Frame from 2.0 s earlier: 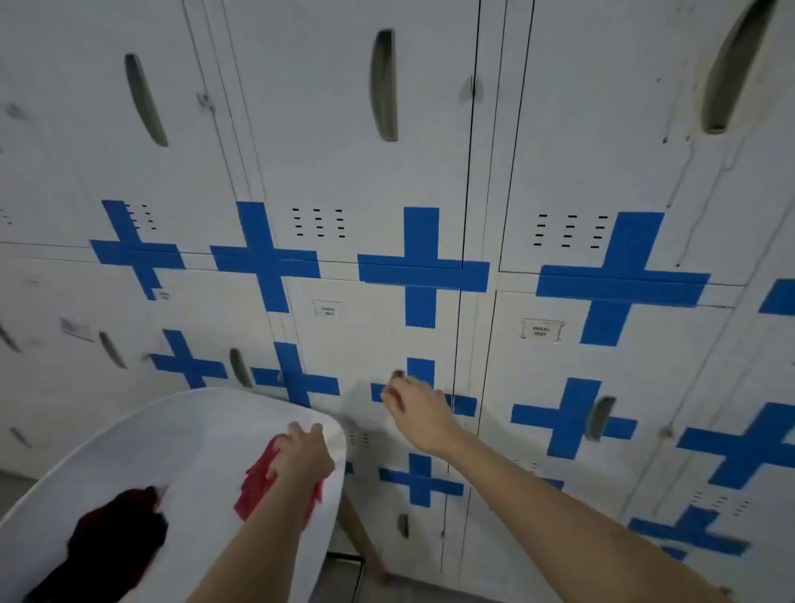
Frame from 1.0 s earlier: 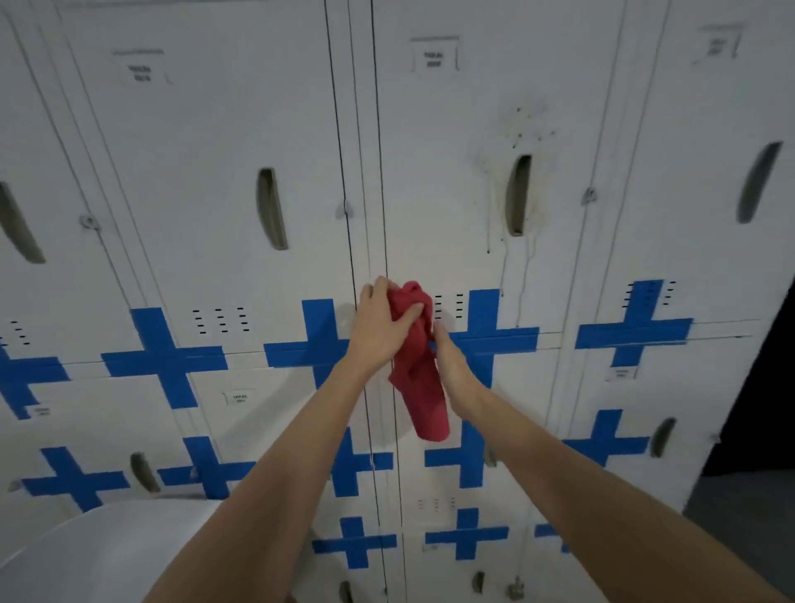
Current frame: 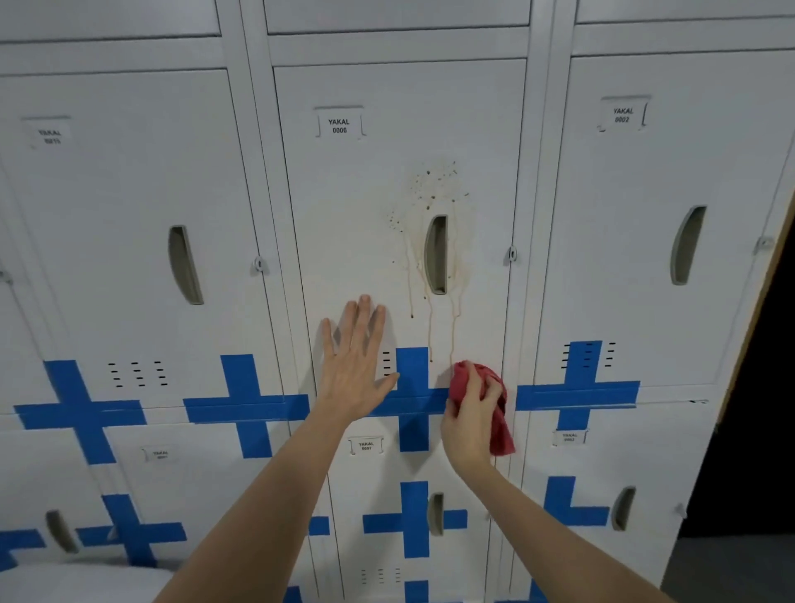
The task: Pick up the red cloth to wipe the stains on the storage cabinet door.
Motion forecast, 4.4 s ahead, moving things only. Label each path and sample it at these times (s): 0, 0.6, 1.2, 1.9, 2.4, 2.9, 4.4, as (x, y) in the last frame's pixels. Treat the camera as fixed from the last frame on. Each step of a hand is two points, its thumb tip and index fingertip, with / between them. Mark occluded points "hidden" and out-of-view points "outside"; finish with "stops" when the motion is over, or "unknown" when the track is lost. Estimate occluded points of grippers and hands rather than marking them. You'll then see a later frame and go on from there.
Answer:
red cloth: (489, 404) (451, 350) (448, 339) (488, 321) (434, 319) (472, 311) (519, 235)
left hand: (396, 371)/(374, 306) (397, 322)/(377, 275) (388, 318)/(371, 273) (390, 303)/(369, 259) (387, 301)/(365, 258) (389, 297)/(367, 256) (393, 272)/(365, 230)
right hand: (451, 405)/(468, 363) (409, 389)/(395, 357) (422, 370)/(399, 331) (456, 344)/(452, 309) (400, 345)/(387, 314) (454, 337)/(447, 304) (496, 248)/(481, 190)

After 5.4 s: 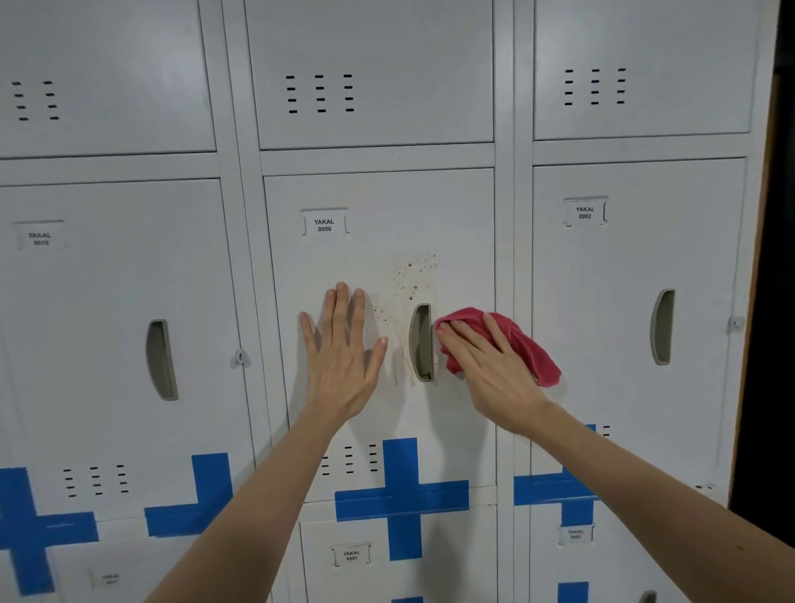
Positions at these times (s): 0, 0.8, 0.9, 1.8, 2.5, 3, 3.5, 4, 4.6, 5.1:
red cloth: (503, 339) (478, 340) (474, 330) (479, 410) (417, 405) (377, 389) (384, 435) (362, 399) (366, 361) (366, 305)
left hand: (380, 336)/(353, 293) (377, 346)/(350, 305) (377, 346)/(349, 305) (374, 347)/(348, 306) (357, 363)/(333, 321) (334, 387)/(327, 348) (390, 437)/(368, 391) (372, 472)/(369, 372) (361, 360)/(361, 313) (347, 304)/(388, 265)
right hand: (476, 368)/(445, 327) (462, 372)/(437, 324) (458, 358)/(436, 310) (480, 457)/(440, 401) (406, 445)/(371, 399) (360, 415)/(354, 387) (371, 397)/(358, 369) (439, 352)/(447, 306) stops

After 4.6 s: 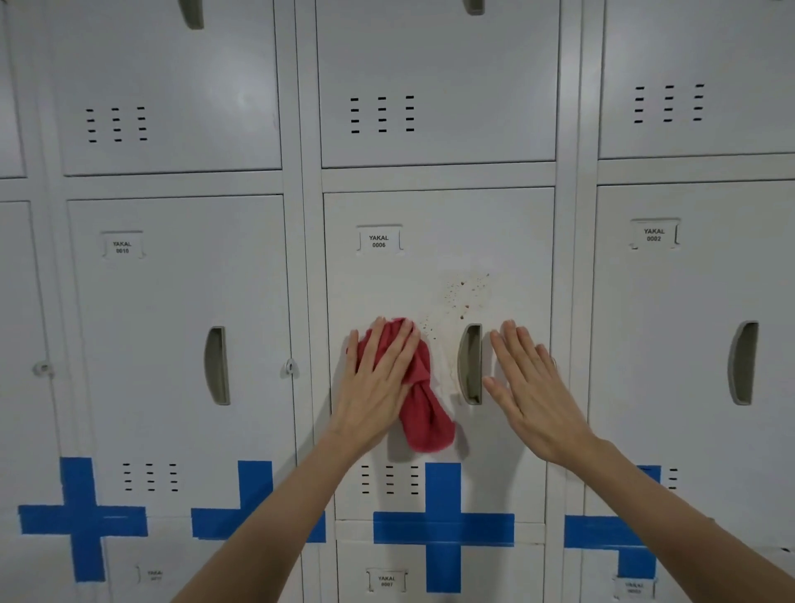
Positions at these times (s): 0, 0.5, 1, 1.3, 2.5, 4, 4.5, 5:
red cloth: (414, 379) (416, 322) (402, 418) (396, 404) (461, 296) (452, 328) (427, 342) (432, 350)
left hand: (408, 377)/(410, 330) (397, 320)/(440, 283) (384, 416)/(423, 375) (380, 394)/(418, 359) (455, 285)/(501, 275) (442, 317)/(489, 302) (412, 328)/(447, 299) (420, 340)/(466, 313)

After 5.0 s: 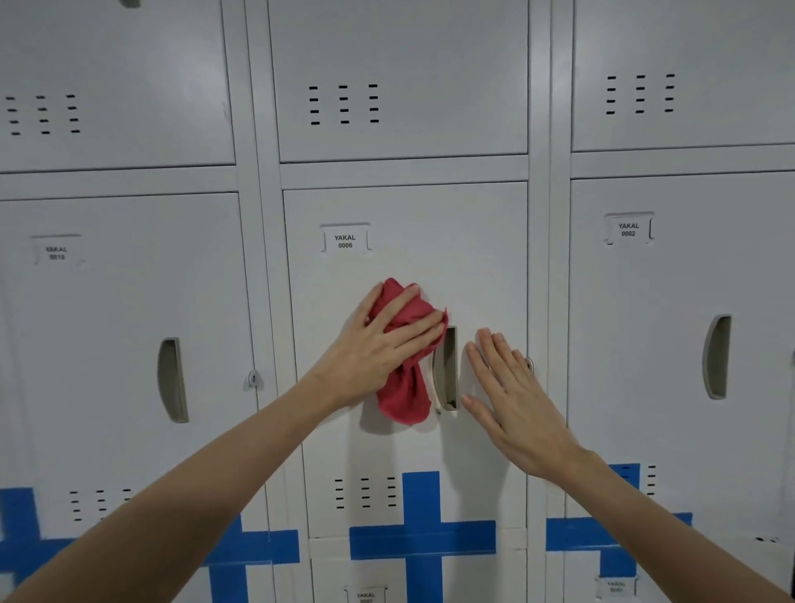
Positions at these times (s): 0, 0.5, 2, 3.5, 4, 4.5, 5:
red cloth: (405, 356) (410, 410) (441, 489) (496, 355) (477, 321) (494, 383) (494, 477)
left hand: (392, 345)/(439, 316) (392, 412)/(421, 366) (425, 493)/(455, 461) (422, 433)/(378, 341) (422, 433)/(377, 342) (423, 432)/(378, 341) (413, 402)/(391, 351)
right hand: (467, 395)/(473, 341) (467, 395)/(473, 341) (491, 385)/(479, 355) (462, 382)/(466, 337) (473, 363)/(444, 316) (489, 423)/(467, 376) (491, 442)/(482, 417)

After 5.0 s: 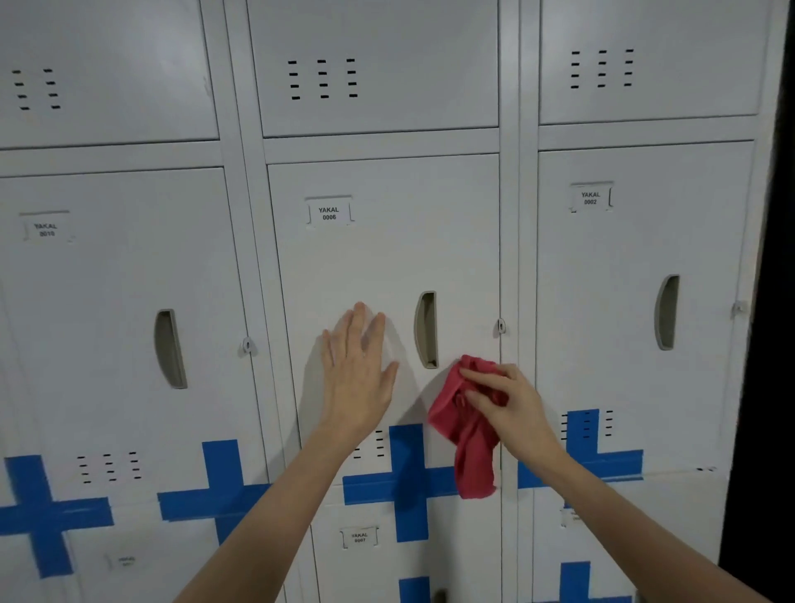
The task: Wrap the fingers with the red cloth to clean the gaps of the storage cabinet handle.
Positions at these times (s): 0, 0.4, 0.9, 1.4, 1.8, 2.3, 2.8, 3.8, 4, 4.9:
red cloth: (470, 421) (461, 432) (461, 466) (452, 482) (392, 422) (371, 306) (368, 310) (379, 310) (381, 316) (383, 327)
left hand: (397, 361)/(376, 315) (438, 414)/(429, 396) (431, 336)/(431, 340) (427, 373)/(427, 388) (394, 422)/(386, 411) (335, 322)/(342, 292) (351, 325)/(366, 291) (369, 340)/(392, 309) (372, 347)/(392, 317) (379, 352)/(392, 320)
right hand: (467, 392)/(459, 371) (460, 395)/(464, 360) (445, 397)/(456, 357) (452, 361)/(436, 344) (431, 324)/(423, 304) (403, 314)/(406, 298) (383, 329)/(407, 297) (407, 350)/(428, 323) (410, 360)/(427, 333) (404, 364)/(406, 345)

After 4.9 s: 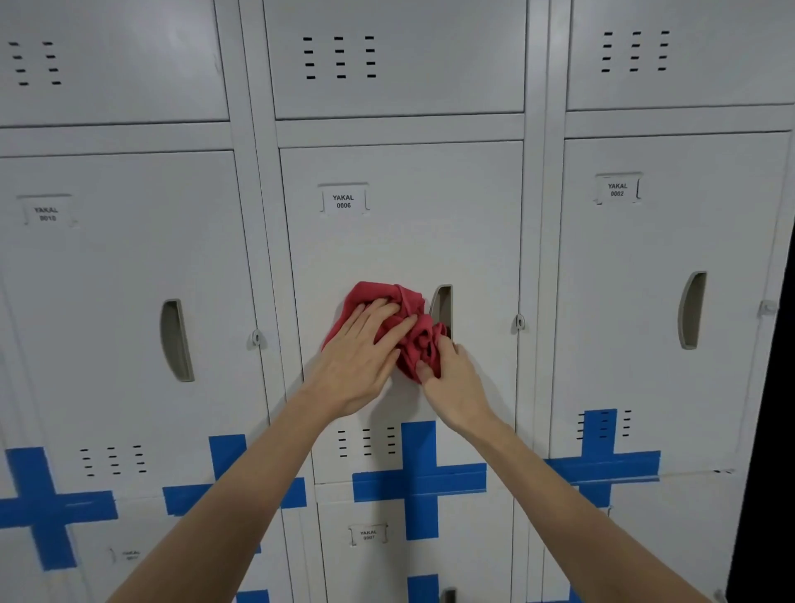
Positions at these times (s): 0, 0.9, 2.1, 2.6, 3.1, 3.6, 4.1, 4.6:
red cloth: (397, 321) (400, 316) (411, 359) (403, 356) (405, 348) (406, 346) (406, 347) (409, 450)
left hand: (394, 347)/(407, 314) (394, 344)/(416, 319) (393, 383)/(418, 347) (377, 389)/(403, 352) (392, 383)/(409, 347) (402, 383)/(413, 352) (399, 383)/(413, 350) (394, 430)/(389, 420)
right hand: (419, 359)/(421, 340) (438, 364)/(440, 361) (438, 383)/(430, 348) (423, 356)/(423, 324) (446, 382)/(446, 356) (428, 367)/(440, 362) (432, 372)/(442, 366) (428, 421)/(424, 389)

